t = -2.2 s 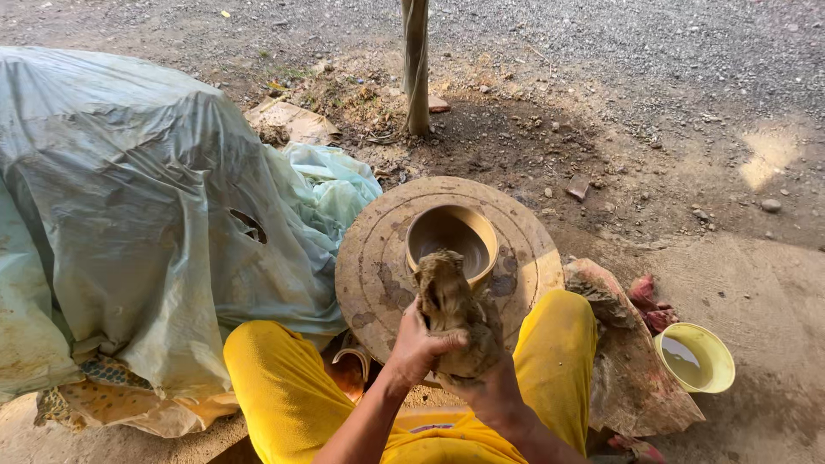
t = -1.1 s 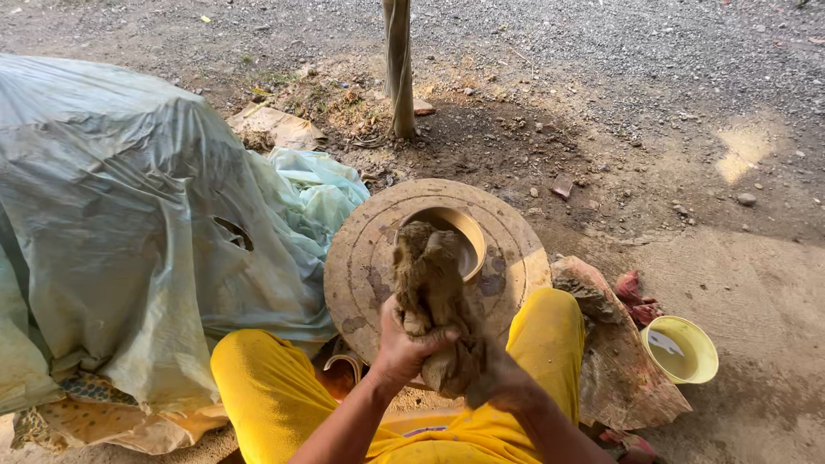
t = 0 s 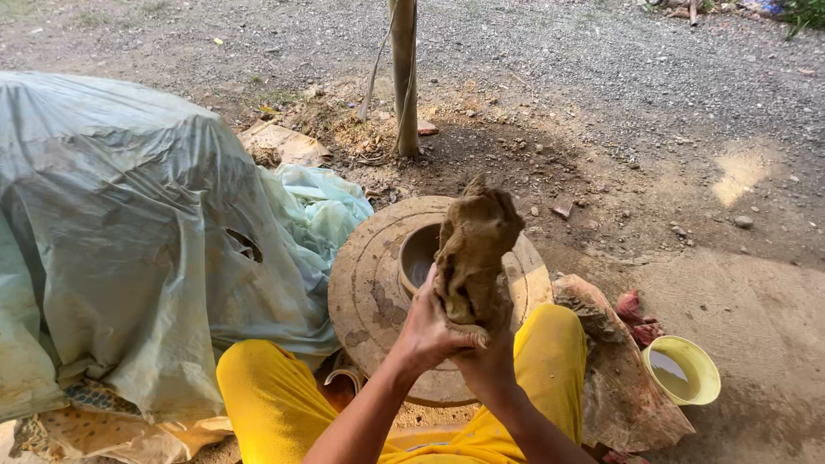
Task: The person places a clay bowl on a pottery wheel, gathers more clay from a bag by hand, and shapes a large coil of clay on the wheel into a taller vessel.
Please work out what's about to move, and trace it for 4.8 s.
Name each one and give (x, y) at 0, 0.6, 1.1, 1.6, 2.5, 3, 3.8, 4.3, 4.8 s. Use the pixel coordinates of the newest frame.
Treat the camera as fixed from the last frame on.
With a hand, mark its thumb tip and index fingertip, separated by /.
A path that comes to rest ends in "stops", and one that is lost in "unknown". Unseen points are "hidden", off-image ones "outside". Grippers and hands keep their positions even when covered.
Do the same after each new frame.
brown clay lump / coil: (474, 262) (479, 242) (480, 306) (491, 310) (493, 306) (521, 279) (518, 257) (520, 245) (502, 255)
left hand: (490, 335)/(465, 254) (482, 321)/(423, 230) (477, 365)/(457, 319) (485, 371)/(455, 325) (489, 389)/(490, 340) (507, 383)/(487, 305) (495, 375)/(488, 296) (495, 335)/(437, 262) (480, 386)/(475, 293)
right hand: (438, 340)/(478, 291) (445, 345)/(473, 282) (502, 300)/(514, 225) (499, 277)/(505, 261) (501, 301)/(511, 237) (509, 303)/(522, 255) (594, 297)/(558, 196) (492, 251)/(562, 189) (500, 268)/(482, 204)

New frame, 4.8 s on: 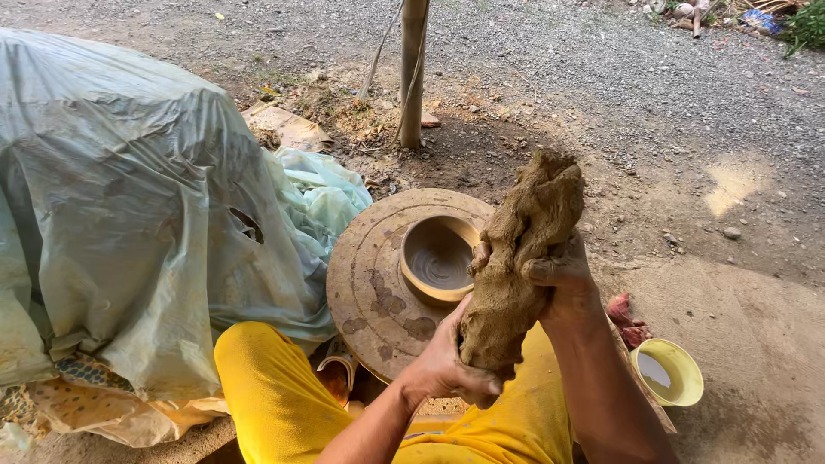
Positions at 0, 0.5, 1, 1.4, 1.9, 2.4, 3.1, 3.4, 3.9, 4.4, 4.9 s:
brown clay lump / coil: (521, 260) (506, 268) (499, 281) (484, 283) (499, 298) (523, 289) (550, 275) (551, 270) (513, 273) (497, 301) (495, 297)
left hand: (489, 391)/(483, 296) (497, 350)/(484, 277) (523, 353)/(502, 298) (506, 342)/(491, 287) (505, 364)/(495, 225) (513, 385)/(514, 272) (516, 401)/(526, 324) (510, 411)/(536, 339) (500, 367)/(439, 250) (480, 376)/(481, 245) (505, 387)/(499, 296)
right hand: (527, 273)/(508, 207) (527, 312)/(571, 180) (473, 290)/(500, 225) (466, 314)/(503, 219) (496, 314)/(495, 257) (534, 271)/(530, 212) (573, 247)/(582, 189) (577, 235)/(595, 182) (489, 227)/(522, 177) (489, 297)/(496, 246) (499, 272)/(504, 219)

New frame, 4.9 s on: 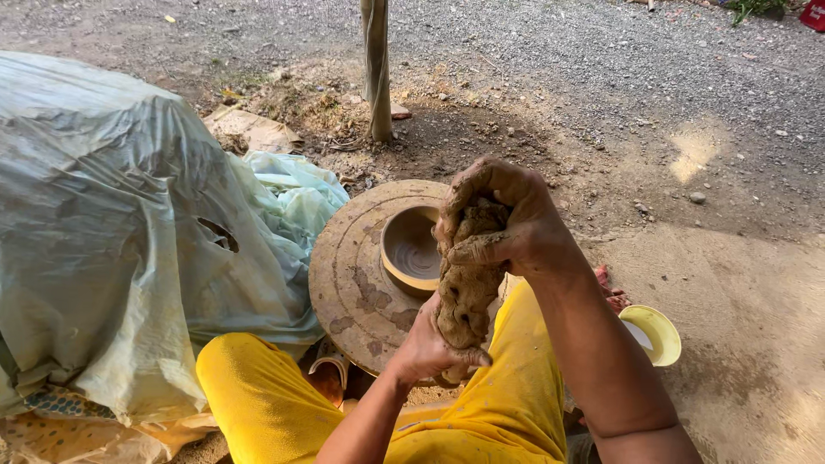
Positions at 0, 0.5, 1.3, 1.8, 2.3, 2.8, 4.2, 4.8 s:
brown clay lump / coil: (469, 284) (488, 268) (524, 223) (527, 245) (521, 252) (520, 256) (516, 249) (516, 242)
left hand: (489, 370)/(478, 281) (487, 368)/(471, 286) (455, 339)/(446, 267) (424, 301)/(438, 261) (427, 307)/(442, 260) (427, 288)/(420, 260) (440, 302)/(445, 249) (447, 309)/(456, 248)
right hand: (465, 259)/(465, 206) (482, 226)/(493, 173) (568, 148)/(584, 130) (587, 194)/(605, 181) (574, 206)/(590, 193) (580, 217)/(598, 207) (565, 202)/(577, 191) (554, 193)/(568, 181)

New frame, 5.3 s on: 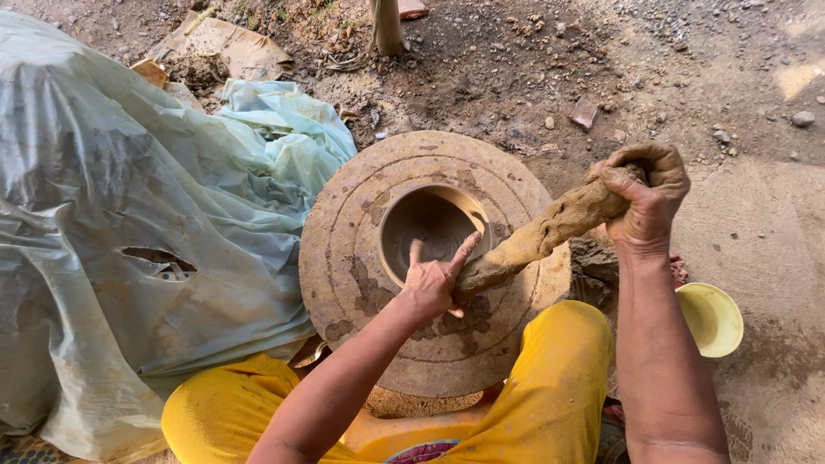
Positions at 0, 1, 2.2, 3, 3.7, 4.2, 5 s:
brown clay lump / coil: (548, 229) (534, 214) (509, 228) (511, 261) (495, 265) stops
left hand: (463, 309)/(473, 233) (474, 280)/(472, 216) (389, 313)/(350, 298) (454, 312)/(480, 230) (441, 293)/(469, 240) (452, 289)/(469, 239) (459, 310)/(472, 231)
right hand: (606, 170)/(632, 155) (580, 136)/(600, 121) (592, 142)/(609, 127) (585, 208)/(603, 197) (566, 210)/(581, 200) (560, 209)/(573, 200) (552, 205)/(565, 196)

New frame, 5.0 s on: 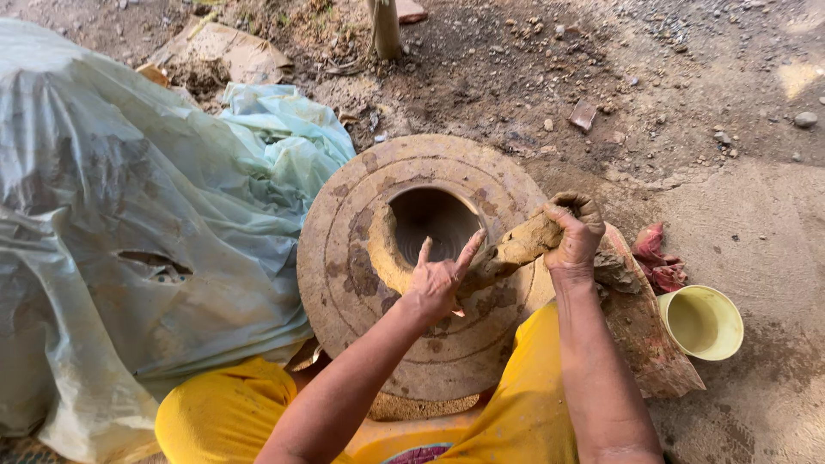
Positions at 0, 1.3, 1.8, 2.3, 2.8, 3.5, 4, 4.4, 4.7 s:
brown clay lump / coil: (487, 264) (434, 285) (458, 275) (452, 276) (464, 278) (467, 277) (470, 274) (405, 280) (405, 279)
left hand: (458, 312)/(471, 234) (489, 292)/(474, 219) (382, 314)/(351, 302) (407, 265)/(376, 222) (445, 283)/(466, 231) (451, 307)/(473, 241) (460, 317)/(474, 235) (459, 289)/(475, 229) (475, 302)/(482, 225)
right hand: (550, 208)/(563, 198) (546, 183)/(556, 173) (551, 184)/(552, 187) (533, 258)/(532, 228) (520, 266)/(520, 240) (513, 264)/(512, 243) (513, 256)/(512, 235) (512, 245)/(510, 223) (510, 242)/(507, 222)

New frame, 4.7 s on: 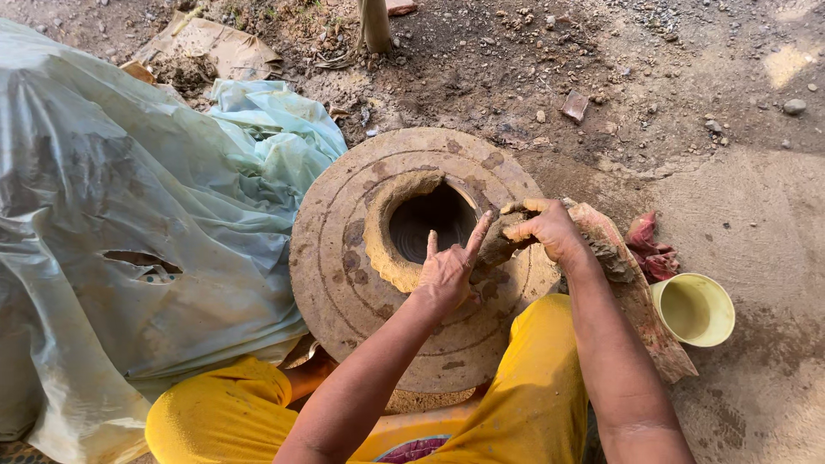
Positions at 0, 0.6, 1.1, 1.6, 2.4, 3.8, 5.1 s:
brown clay lump / coil: (402, 273) (413, 277) (412, 275) (422, 280) (390, 259) stops
left hand: (472, 295)/(479, 218) (474, 270)/(476, 199) (485, 299)/(453, 228) (362, 307)/(334, 299) (458, 298)/(471, 227) (454, 315)/(474, 233) (459, 307)/(466, 227)
right hand: (506, 235)/(503, 215) (506, 216)/(501, 198) (508, 210)/(505, 190) (503, 218)/(502, 203) (499, 264)/(497, 249) (493, 287)/(519, 253) (475, 305)/(505, 275)

